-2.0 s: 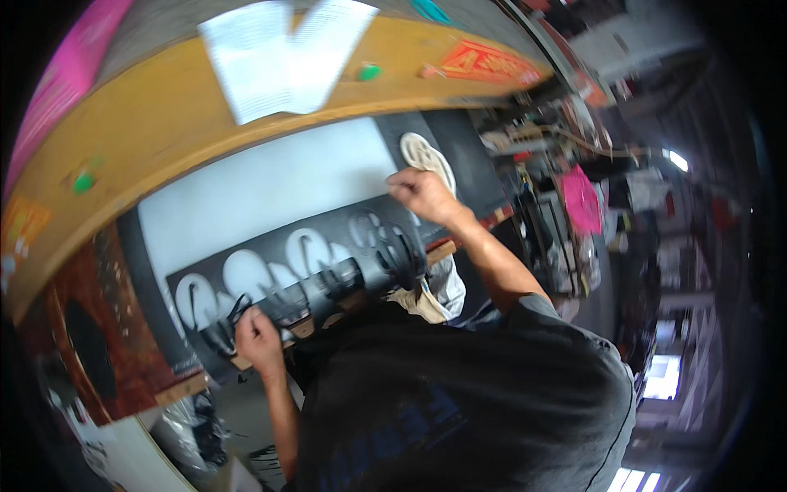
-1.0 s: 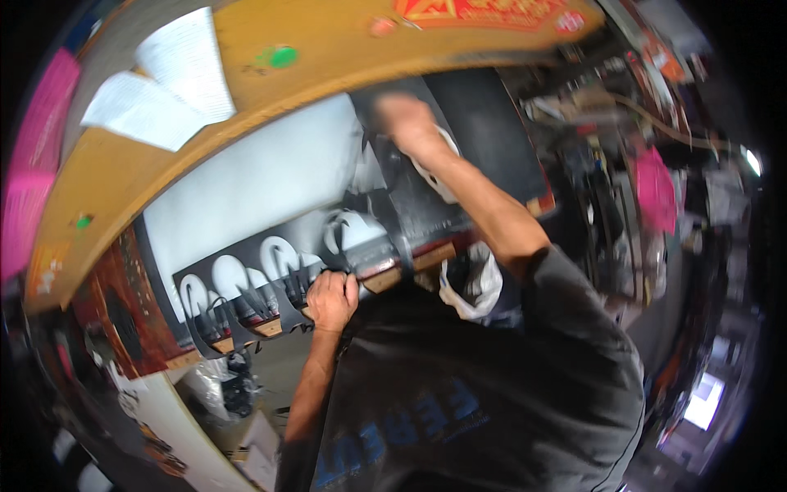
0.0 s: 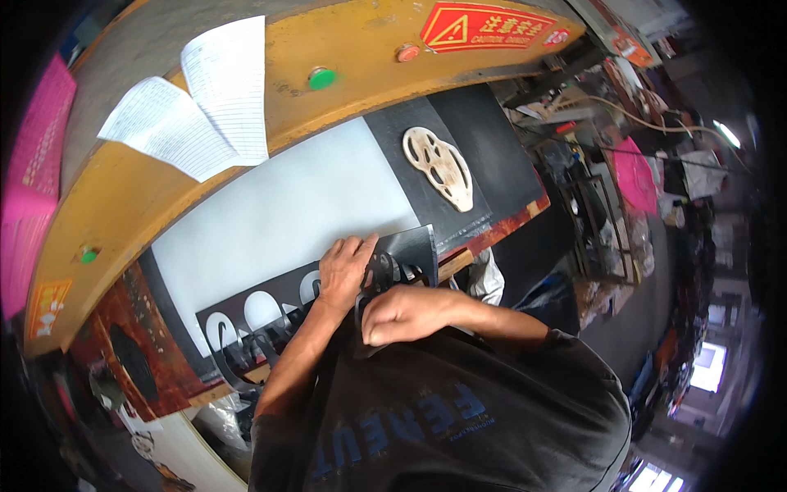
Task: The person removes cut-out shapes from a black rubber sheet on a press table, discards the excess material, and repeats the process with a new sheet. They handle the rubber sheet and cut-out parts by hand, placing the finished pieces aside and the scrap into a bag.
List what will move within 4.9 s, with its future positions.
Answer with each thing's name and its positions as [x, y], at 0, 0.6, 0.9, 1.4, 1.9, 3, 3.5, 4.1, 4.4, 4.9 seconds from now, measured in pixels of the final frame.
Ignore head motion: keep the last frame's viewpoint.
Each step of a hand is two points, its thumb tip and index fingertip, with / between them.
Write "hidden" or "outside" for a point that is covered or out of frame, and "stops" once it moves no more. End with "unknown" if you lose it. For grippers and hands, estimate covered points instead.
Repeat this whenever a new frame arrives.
black rubber sheet with cut-out holes: [314, 295] [321, 289] [296, 287] [293, 285] [305, 289] [336, 297] stops
black rubber cut-out pieces: [379, 289] [372, 318] [354, 305] [369, 299] [351, 298] [304, 251] [190, 330] [141, 374] [142, 396] [141, 356]
left hand: [365, 268]/[371, 239] [356, 282]/[359, 267] [347, 276]/[344, 271] [358, 292]/[353, 289] [329, 287]/[330, 289] [278, 222]/[279, 217] [138, 305]/[151, 312] [105, 378]/[115, 376] [110, 383]/[117, 384] [120, 349]/[112, 346]
right hand: [375, 336]/[373, 328] [391, 236]/[396, 233] [371, 272]/[364, 265] [370, 272]/[372, 280] [373, 275]/[376, 287] [352, 260]/[306, 242] [239, 353]/[215, 327] [153, 350]/[159, 354] [171, 396]/[163, 389] [184, 406]/[188, 400]

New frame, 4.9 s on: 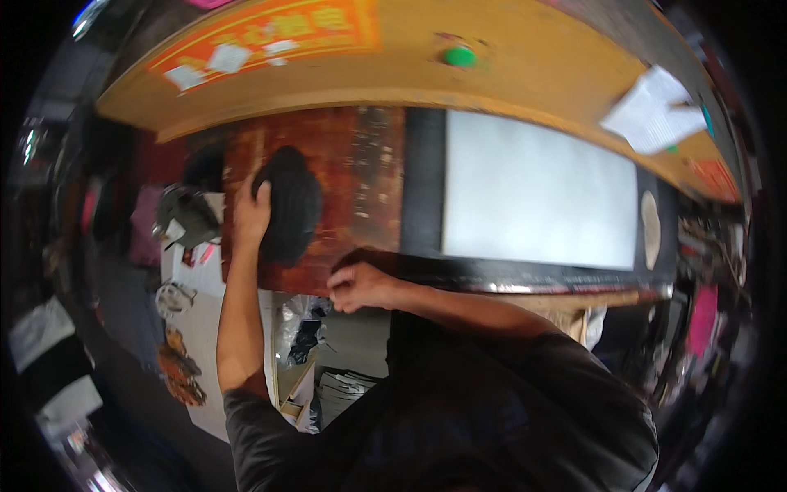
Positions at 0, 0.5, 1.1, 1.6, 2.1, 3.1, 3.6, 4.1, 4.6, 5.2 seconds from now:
black rubber sheet with cut-out holes: [474, 270] [474, 270] [474, 270] [483, 279] [494, 378] [480, 451] [497, 478] [512, 478] [503, 473] [466, 471]
black rubber cut-out pieces: [290, 207] [324, 228] hidden hidden hidden hidden hidden hidden hidden hidden
left hand: [265, 182]/[246, 174] [434, 338]/[435, 337] [436, 254]/[432, 250] [453, 268]/[469, 268] [438, 343]/[443, 337] [523, 418]/[525, 422] [570, 451]/[580, 448] [598, 472]/[597, 470] [595, 485]/[593, 485] outside
right hand: [330, 294]/[328, 289] [440, 342]/[438, 336] [471, 303]/[474, 299] [459, 311]/[460, 308] [483, 432]/[493, 425] outside outside outside outside outside

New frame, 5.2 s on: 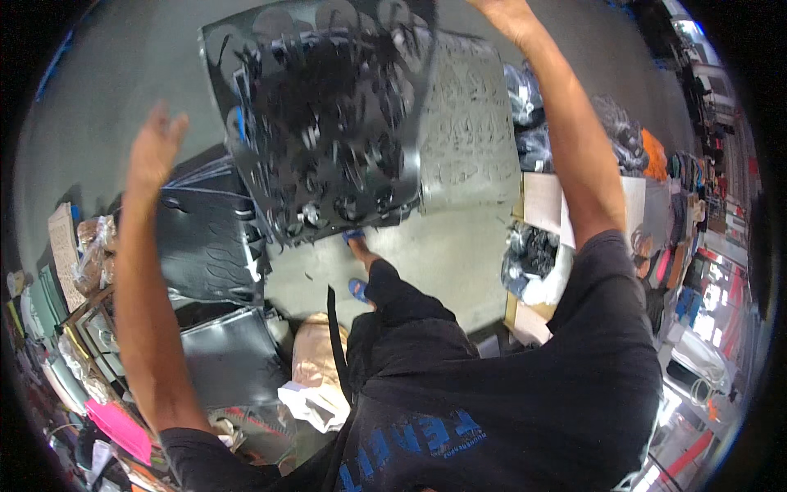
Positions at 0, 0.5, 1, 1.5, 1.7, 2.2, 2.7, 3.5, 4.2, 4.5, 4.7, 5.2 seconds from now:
black rubber sheet with cut-out holes: [326, 117] [329, 158] [326, 136] [327, 148] [328, 151] [308, 132] [306, 132] [317, 144] [344, 156] [328, 164] [326, 164] [313, 150]
second perforated black rubber sheet: [330, 161] [330, 161] [330, 161] [379, 181] [387, 176] [334, 163] [337, 163] [350, 166] hidden hidden hidden hidden
left hand: [178, 129]/[163, 118] [315, 293]/[314, 293] [359, 204]/[356, 191] [338, 186]/[341, 186] [348, 190]/[348, 191] [308, 194]/[307, 189] [304, 188]/[308, 187] [325, 198]/[324, 196] [403, 248]/[395, 223] [361, 243]/[354, 232] [305, 233]/[290, 215] [301, 279]/[300, 279]
right hand: [458, 1]/outside [412, 239]/[412, 241] [362, 218]/[361, 206] [386, 202]/[398, 210] [385, 201]/[385, 210] [358, 205]/[368, 201] [363, 222]/[365, 217] [391, 213]/[389, 215] [403, 257]/[400, 257] [407, 246]/[411, 242] [391, 214]/[391, 196] [361, 201]/[363, 196]

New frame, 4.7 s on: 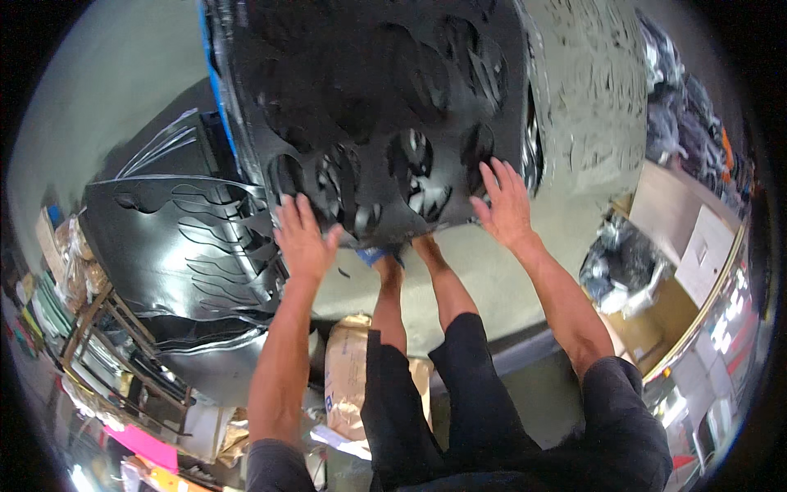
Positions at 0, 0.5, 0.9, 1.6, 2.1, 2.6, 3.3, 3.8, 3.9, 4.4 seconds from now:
black rubber sheet with cut-out holes: [375, 111] [347, 82] stops
small black rubber scrap: hidden hidden hidden [243, 353] [243, 353] [242, 353] [240, 353] [299, 367] [308, 376] hidden
small curved black rubber scrap: hidden hidden hidden hidden [291, 389] [291, 389] [309, 383] [297, 387] [291, 394] hidden
left hand: [338, 236]/[307, 205] [335, 316]/[333, 308] [332, 363]/[341, 361] [291, 376]/[300, 385] [309, 364]/[323, 363] [341, 450]/[344, 442] [313, 368]/[323, 371] [306, 378]/[309, 375] [301, 385]/[303, 383] [384, 444]/[391, 441]
right hand: [488, 208]/[493, 177] [448, 191]/[448, 178] [320, 304]/[324, 296] [259, 327]/[263, 310] [309, 350]/[320, 341] [342, 446]/[343, 436] [243, 366]/[237, 360] [288, 377]/[293, 373] [295, 385]/[302, 381] [336, 437]/[335, 431]

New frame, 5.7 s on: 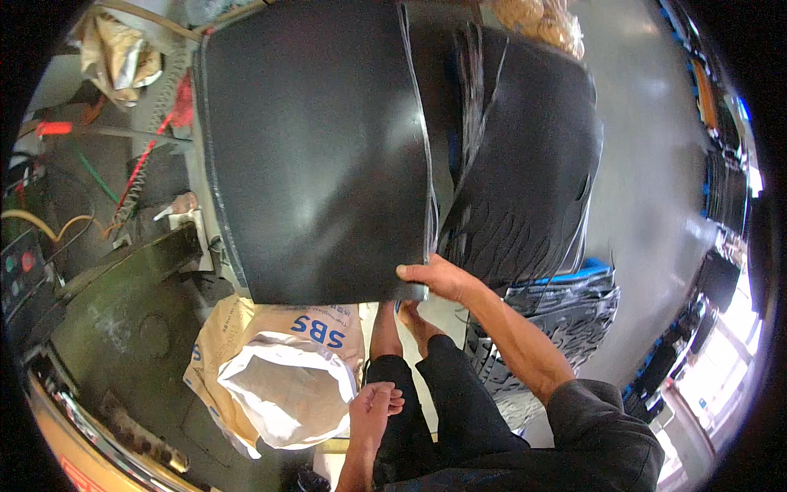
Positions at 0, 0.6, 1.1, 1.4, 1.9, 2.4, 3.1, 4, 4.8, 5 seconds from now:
uncut black rubber sheet: [320, 154] [364, 232] [471, 296] [457, 351] [299, 488] [268, 484] [226, 465] [229, 481] stops
left hand: [385, 386]/[392, 386] [187, 375]/[202, 349] [395, 374]/[391, 367] outside/[386, 491] outside outside outside outside outside outside
right hand: [399, 271]/[397, 274] [577, 491]/[553, 433] [561, 284]/[557, 265] [588, 334]/[582, 309] outside outside [181, 473]/[180, 465] outside/[190, 491] outside outside

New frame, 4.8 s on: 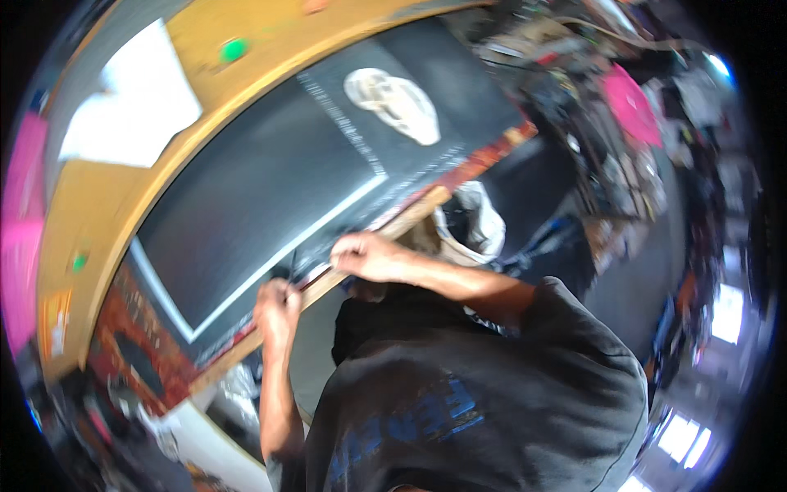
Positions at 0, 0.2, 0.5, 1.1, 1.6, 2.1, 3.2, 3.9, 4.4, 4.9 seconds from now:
cream sole-shaped cutting die: [393, 105] [393, 105] [393, 105] [393, 105] [393, 105] [393, 105] [394, 102] [296, 162] [172, 258] [177, 263]
thin black rubber strip: [295, 268] [365, 253] [484, 213] hidden hidden hidden hidden hidden hidden hidden
left hand: [294, 287]/[292, 287] [370, 272]/[368, 272] [359, 221]/[360, 215] [460, 114]/[462, 110] [456, 114]/[458, 109] [456, 113]/[458, 109] [486, 130]/[483, 122] [203, 352]/[203, 347] [209, 350]/[207, 345] [208, 343]/[207, 339]
right hand: [333, 260]/[333, 258] [377, 262]/[370, 262] [479, 225]/[478, 220] [540, 25]/[537, 25] outside outside [425, 100]/[421, 81] [314, 172]/[312, 134] [187, 277]/[178, 246] [188, 270]/[187, 235]

